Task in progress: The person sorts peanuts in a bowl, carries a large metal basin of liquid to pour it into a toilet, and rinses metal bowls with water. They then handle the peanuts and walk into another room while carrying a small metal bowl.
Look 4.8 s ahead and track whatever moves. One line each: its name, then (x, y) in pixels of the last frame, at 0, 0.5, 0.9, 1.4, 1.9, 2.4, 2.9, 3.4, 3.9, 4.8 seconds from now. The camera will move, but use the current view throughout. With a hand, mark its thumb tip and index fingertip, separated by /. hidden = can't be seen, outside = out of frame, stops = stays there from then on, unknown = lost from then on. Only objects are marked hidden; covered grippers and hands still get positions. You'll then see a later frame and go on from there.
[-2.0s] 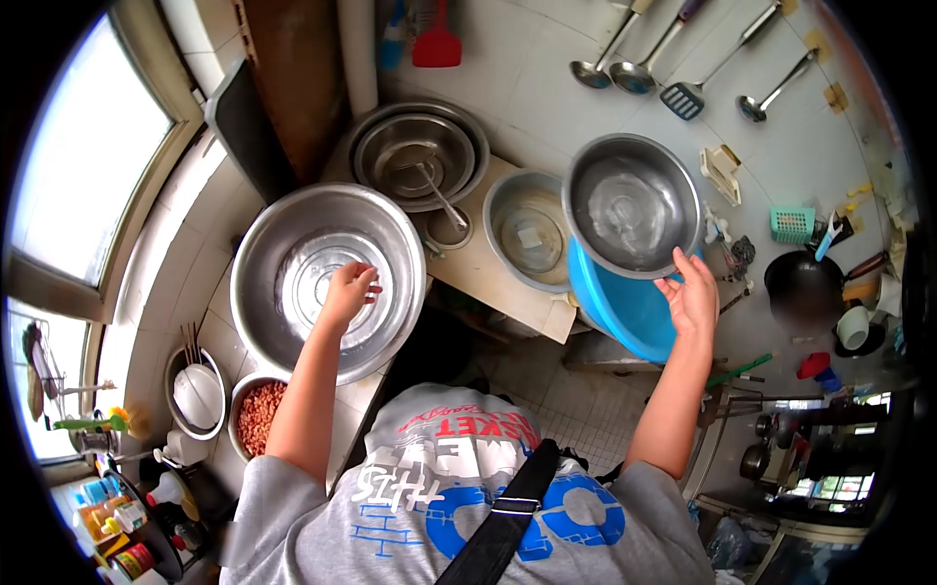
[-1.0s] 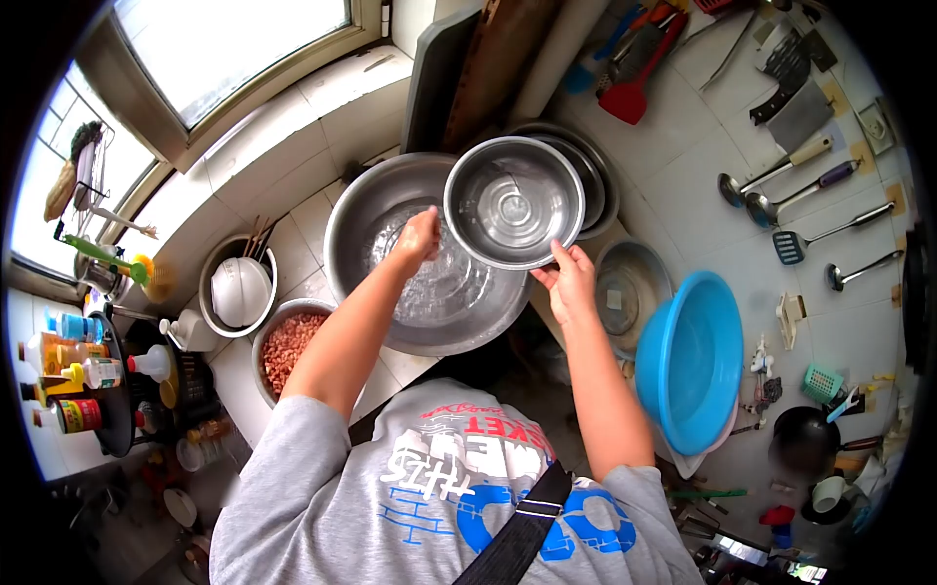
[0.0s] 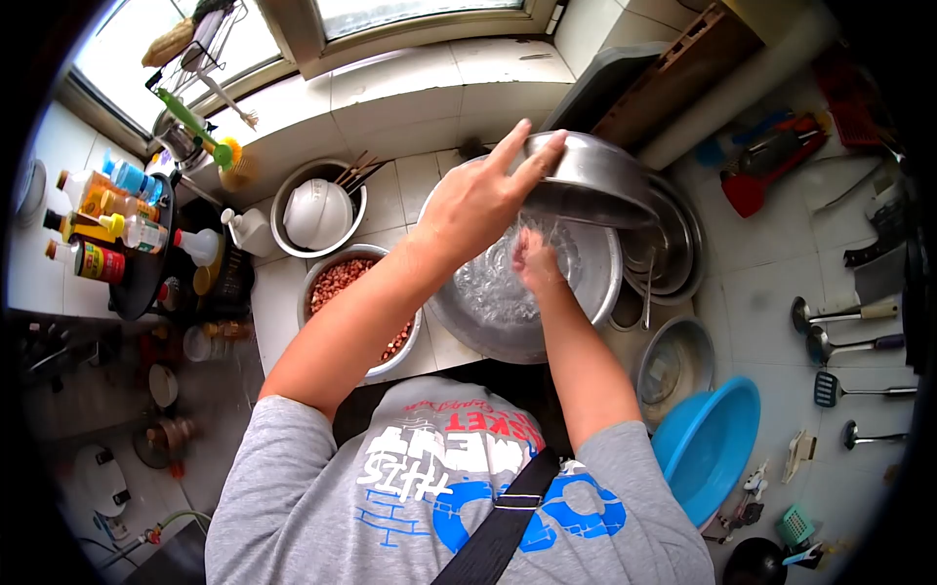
medium steel bowl: (589, 178) (534, 164) (494, 194) (526, 176) (683, 326) (707, 448) (715, 437) stops
left hand: (511, 182)/(557, 139) (454, 170)/(478, 130) (454, 233)/(452, 228) (481, 213)/(481, 204) (667, 349)/(664, 339) (705, 476)/(704, 456) (691, 561)/(698, 556) outside outside outside/(468, 581)
right hand: (523, 229)/(518, 238) (535, 218)/(534, 228) (547, 261)/(544, 259) (584, 272)/(583, 267) (600, 449)/(603, 444) (570, 558)/(571, 552) outside/(548, 582) outside outside outside

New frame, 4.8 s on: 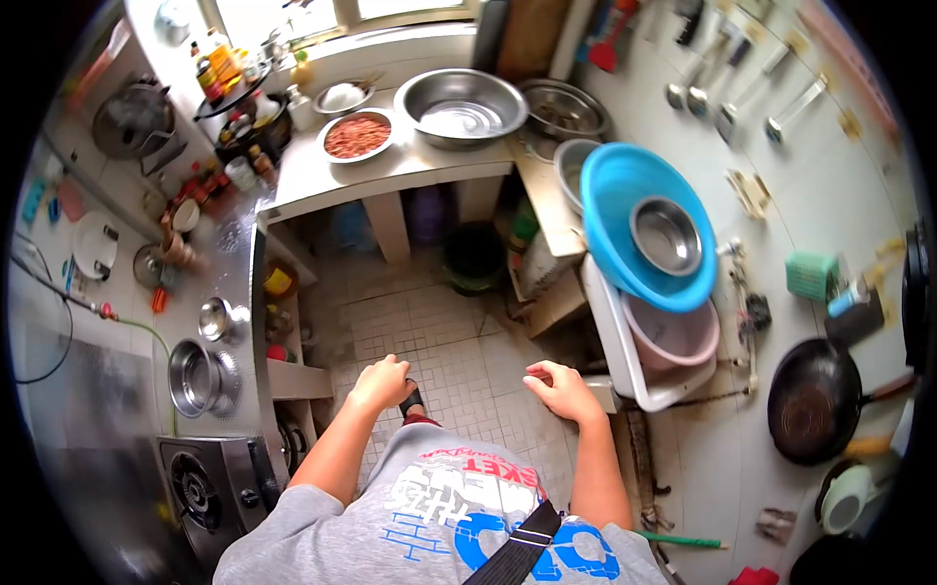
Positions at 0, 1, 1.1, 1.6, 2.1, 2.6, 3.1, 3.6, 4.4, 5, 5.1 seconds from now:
steel bowl of peanuts: (357, 136) (357, 136) (355, 136) (349, 135) (276, 166) (222, 217) (209, 240) stops
left hand: (414, 389)/(404, 373) (257, 305)/(250, 307) (256, 278)/(250, 281) (255, 249)/(249, 251) (241, 258)/(238, 259) (209, 291)/(207, 293) (195, 304)/(193, 307) stops
right hand: (526, 380)/(531, 371) (380, 148)/(382, 156) (377, 148)/(378, 154) (376, 148)/(376, 148) (308, 164)/(308, 167) (250, 204)/(251, 209) (234, 224)/(238, 228) (218, 213)/(219, 204) (216, 213)/(213, 216) (219, 238)/(215, 236) (218, 241)/(212, 239)

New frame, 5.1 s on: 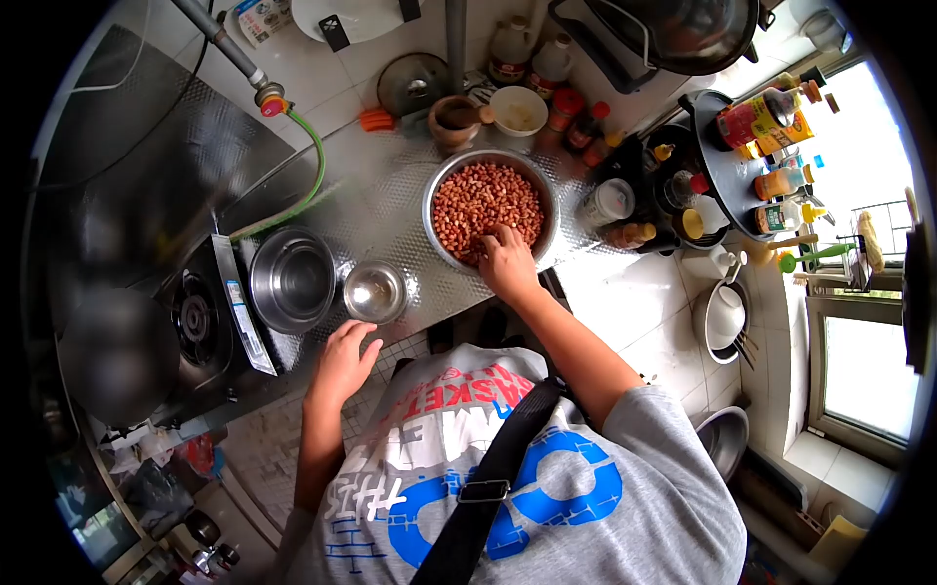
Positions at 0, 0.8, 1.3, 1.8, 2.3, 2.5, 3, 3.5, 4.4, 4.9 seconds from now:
small steel bowl: (375, 292) (375, 292) (374, 291) (385, 282) (430, 283) (451, 288) (454, 360) (380, 468) (272, 548) (231, 542)
left hand: (379, 342)/(373, 328) (365, 346)/(357, 333) (365, 312)/(364, 310) (368, 305)/(369, 299) (373, 304)/(394, 299) (372, 307)/(397, 305) (387, 376)/(410, 361) (362, 495)/(363, 462) (282, 574)/(272, 555) (242, 559)/(242, 548)
right hand: (487, 256)/(487, 239) (482, 245)/(473, 228) (477, 248)/(471, 229) (450, 279)/(449, 259) (473, 286)/(467, 242) (493, 293)/(491, 247) (502, 349)/(493, 311) (404, 460)/(385, 425) (254, 524)/(255, 514) (218, 516)/(219, 511)

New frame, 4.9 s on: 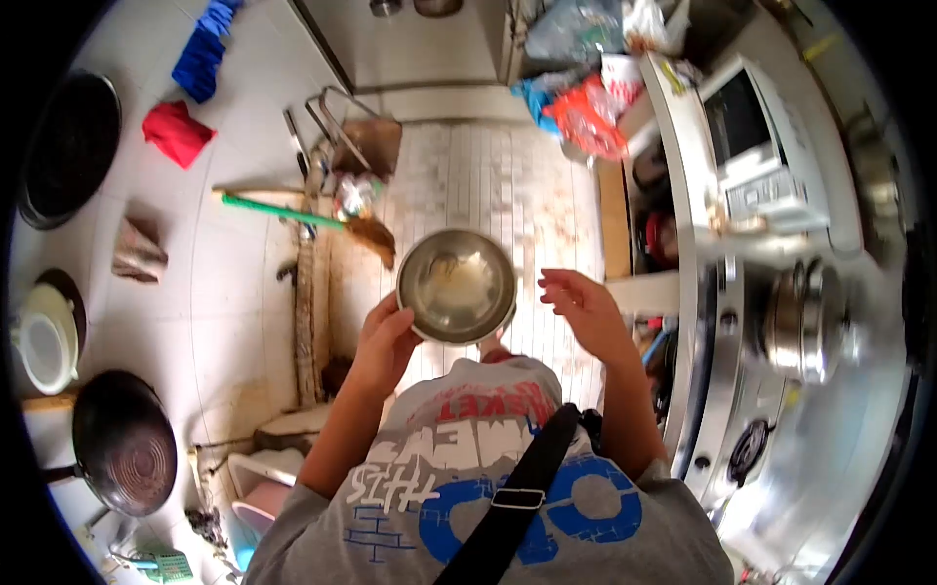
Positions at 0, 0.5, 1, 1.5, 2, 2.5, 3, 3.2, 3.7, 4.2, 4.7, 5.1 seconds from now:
small steel bowl: (457, 287) (410, 56) outside outside outside outside outside outside outside outside outside outside
left hand: (393, 297)/(414, 277) (377, 66)/(390, 68) outside outside outside outside outside outside outside outside outside outside
right hand: (538, 281)/(536, 267) (498, 64)/(501, 42) outside outside outside outside outside outside outside outside outside outside

